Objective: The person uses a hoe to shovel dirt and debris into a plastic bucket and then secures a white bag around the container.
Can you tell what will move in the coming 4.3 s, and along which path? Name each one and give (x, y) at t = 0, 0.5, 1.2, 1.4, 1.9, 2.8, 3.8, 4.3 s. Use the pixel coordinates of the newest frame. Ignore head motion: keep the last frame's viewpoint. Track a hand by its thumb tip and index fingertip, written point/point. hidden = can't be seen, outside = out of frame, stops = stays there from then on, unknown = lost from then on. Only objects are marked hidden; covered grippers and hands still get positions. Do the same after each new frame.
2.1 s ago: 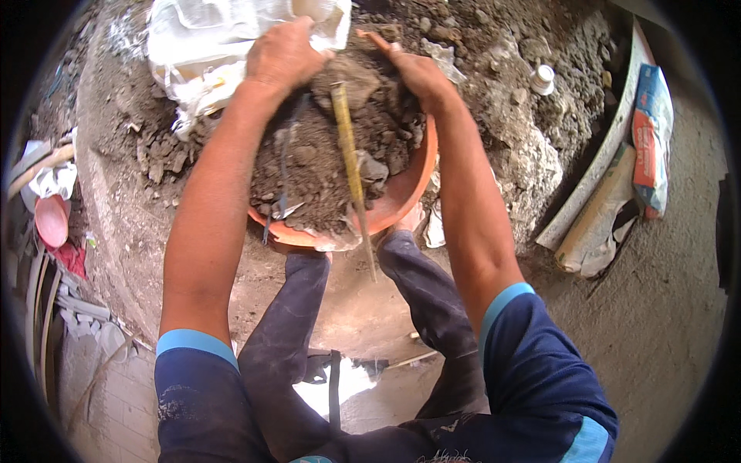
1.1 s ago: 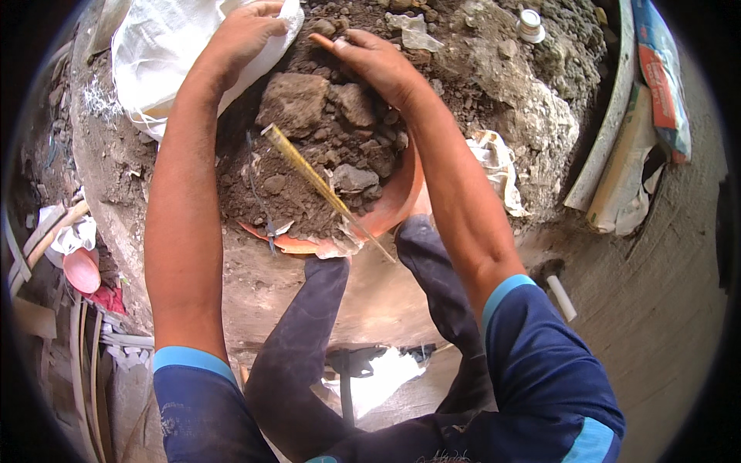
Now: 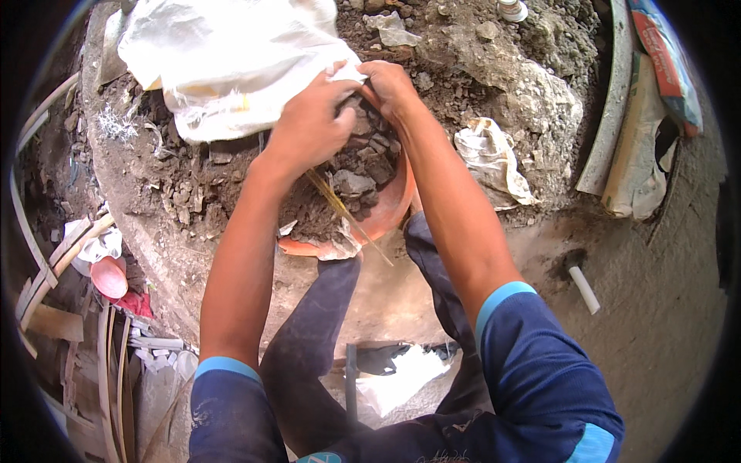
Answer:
broken orange plastic basin: (330, 174) (317, 167) (318, 165) (319, 163) (317, 162) (312, 181) (314, 184) (310, 175)
white woven sack: (232, 58) (287, 55) (288, 57) (295, 52) (289, 51) (267, 91) (262, 98) (261, 84)
left hand: (349, 107)/(353, 78) (189, 80)/(196, 90) (205, 56)/(208, 76) (208, 63)/(212, 73) (207, 99)/(212, 105) (211, 141)/(219, 135) (205, 164)/(212, 154) (208, 152)/(204, 143)
right hand: (358, 66)/(353, 66) (371, 53)/(365, 52) (366, 42)/(360, 48) (368, 43)/(362, 47) (377, 54)/(371, 59) (371, 83)/(360, 79) (366, 72)/(359, 72) (362, 56)/(363, 52)

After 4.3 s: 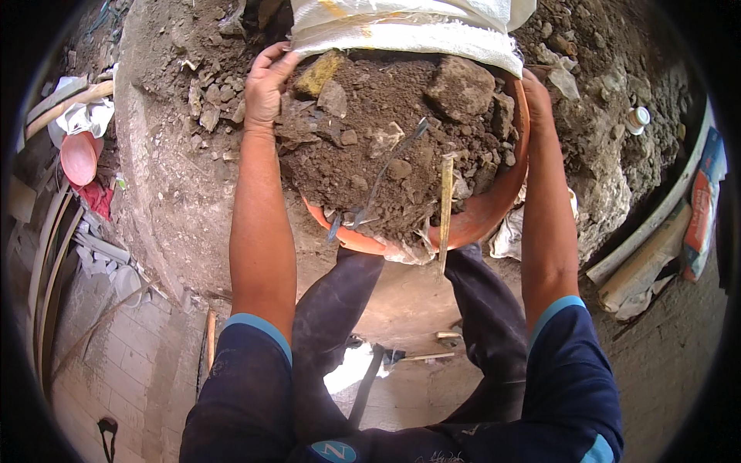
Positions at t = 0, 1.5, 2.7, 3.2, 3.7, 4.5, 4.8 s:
white woven sack: (405, 25) (405, 25) (379, 12) (386, 16) (375, 21) (362, 9) (367, 5)
left hand: (295, 59)/(290, 45) (295, 53)/(294, 47) (272, 70)/(287, 76) (281, 79)/(286, 89) (277, 83)/(274, 96) (266, 84)/(262, 103) (266, 84)/(267, 102)
right hand: (510, 70)/(506, 66) (305, 97)/(298, 91) (494, 59)/(482, 54) (499, 76)/(489, 87) (520, 83)/(509, 69) (491, 46)/(486, 37) (498, 34)/(495, 40)

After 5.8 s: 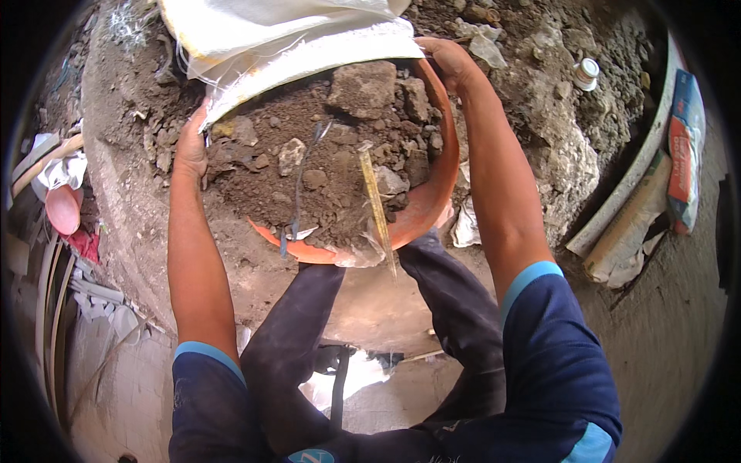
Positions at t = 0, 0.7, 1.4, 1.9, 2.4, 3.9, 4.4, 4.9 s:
broken orange plastic basin: (331, 162) (340, 184) (349, 183) (357, 184) (361, 183) (395, 392) (399, 403) (389, 413)
white woven sack: (289, 44) (307, 50) (343, 47) (366, 60) (371, 58) (327, 177) (325, 198) (313, 252)
left hand: (207, 102)/(217, 99) (221, 132)/(230, 125) (243, 112)/(256, 114) (260, 97)/(262, 105) (262, 94)/(270, 101) (226, 335)/(253, 319) (193, 360)/(228, 331) (212, 349)/(269, 342)
right hand: (416, 41)/(405, 43) (408, 131)/(417, 94) (447, 112)/(448, 109) (460, 123)/(459, 114) (460, 129)/(461, 120) (518, 276)/(513, 264) (542, 275)/(535, 247) (522, 348)/(525, 305)

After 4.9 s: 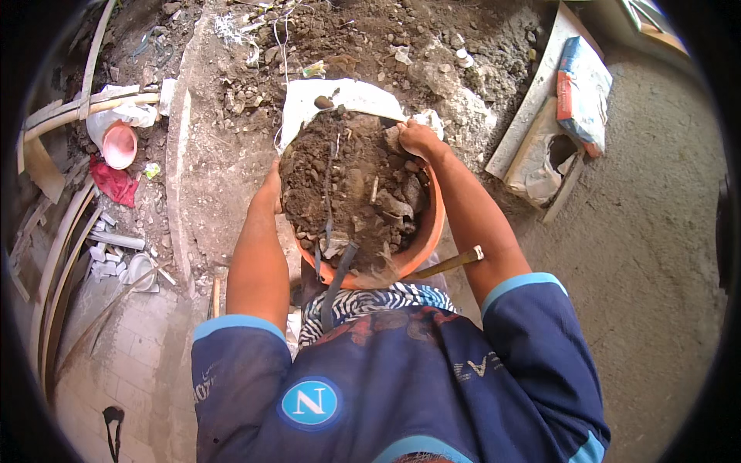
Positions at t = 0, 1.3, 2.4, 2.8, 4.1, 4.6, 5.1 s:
broken orange plastic basin: (361, 199) (367, 218) (366, 224) (370, 225) (366, 217) (359, 209) (364, 209)
white woven sack: (336, 98) (352, 114) (349, 122) (356, 119) (350, 115) (343, 112) (353, 106)
left hand: (280, 155)/(301, 173) (276, 175)/(298, 179) (290, 172)/(294, 194) (299, 165)/(302, 190) (295, 161)/(305, 176) (290, 160)/(310, 174) (293, 151)/(305, 168)
right hand: (401, 125)/(408, 127) (428, 173)/(430, 162) (420, 166)/(418, 161) (419, 157)/(418, 156) (407, 146)/(411, 147) (397, 136)/(397, 136) (408, 135)/(405, 134)

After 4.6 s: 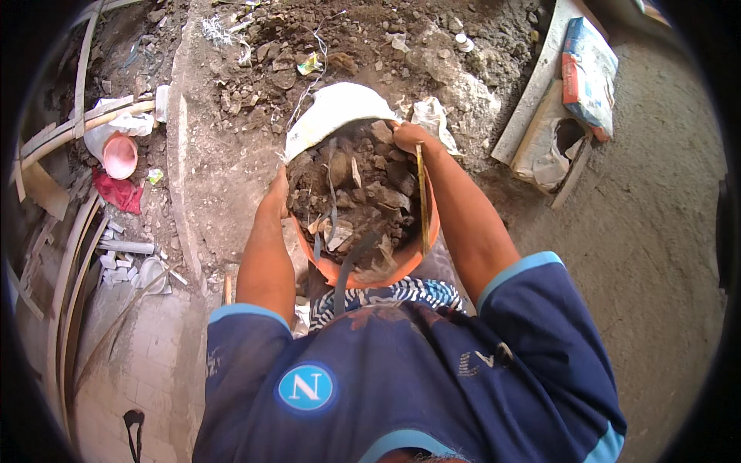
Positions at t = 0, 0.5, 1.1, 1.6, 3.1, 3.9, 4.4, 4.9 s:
broken orange plastic basin: (361, 206) (366, 204) (353, 197) (363, 197) (361, 188) (378, 156) stops
white woven sack: (338, 108) (349, 100) (333, 90) (343, 88) (351, 76) (356, 60) stops
left hand: (287, 160)/(309, 172) (290, 150)/(304, 166) (290, 138)/(309, 150) (284, 138)/(297, 155) (300, 120)/(312, 136) (309, 100)/(317, 113) (370, 134)/(367, 124) (308, 90)/(302, 76)
right hand: (396, 129)/(396, 128) (407, 127)/(405, 125) (391, 128)/(397, 131) (398, 115)/(403, 124) (400, 114)/(405, 120) (414, 87)/(418, 102) stops

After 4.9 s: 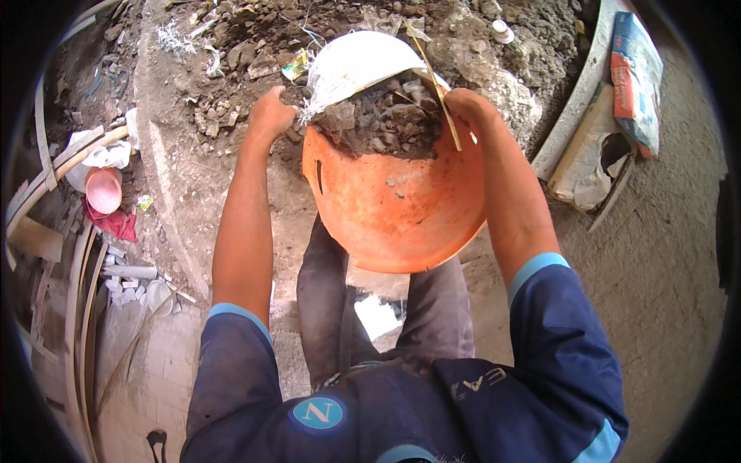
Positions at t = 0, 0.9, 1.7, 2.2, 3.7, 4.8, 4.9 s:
broken orange plastic basin: (396, 194) (388, 195) (494, 222) (566, 112) (570, 104) stops
white woven sack: (361, 60) (368, 60) (360, 74) (367, 75) (366, 86) (343, 160) (345, 147)
left hand: (298, 107)/(291, 86) (323, 116)/(316, 105) (326, 109)/(323, 103) (320, 117)/(318, 110) (298, 106)/(309, 102) (264, 227)/(267, 225) (275, 205)/(278, 206)
right hand: (441, 99)/(449, 113) (437, 104)/(451, 111) (583, 184)/(577, 195) (582, 161)/(572, 161) (435, 48)/(422, 50) (433, 235)/(427, 225) (428, 202)/(431, 195)

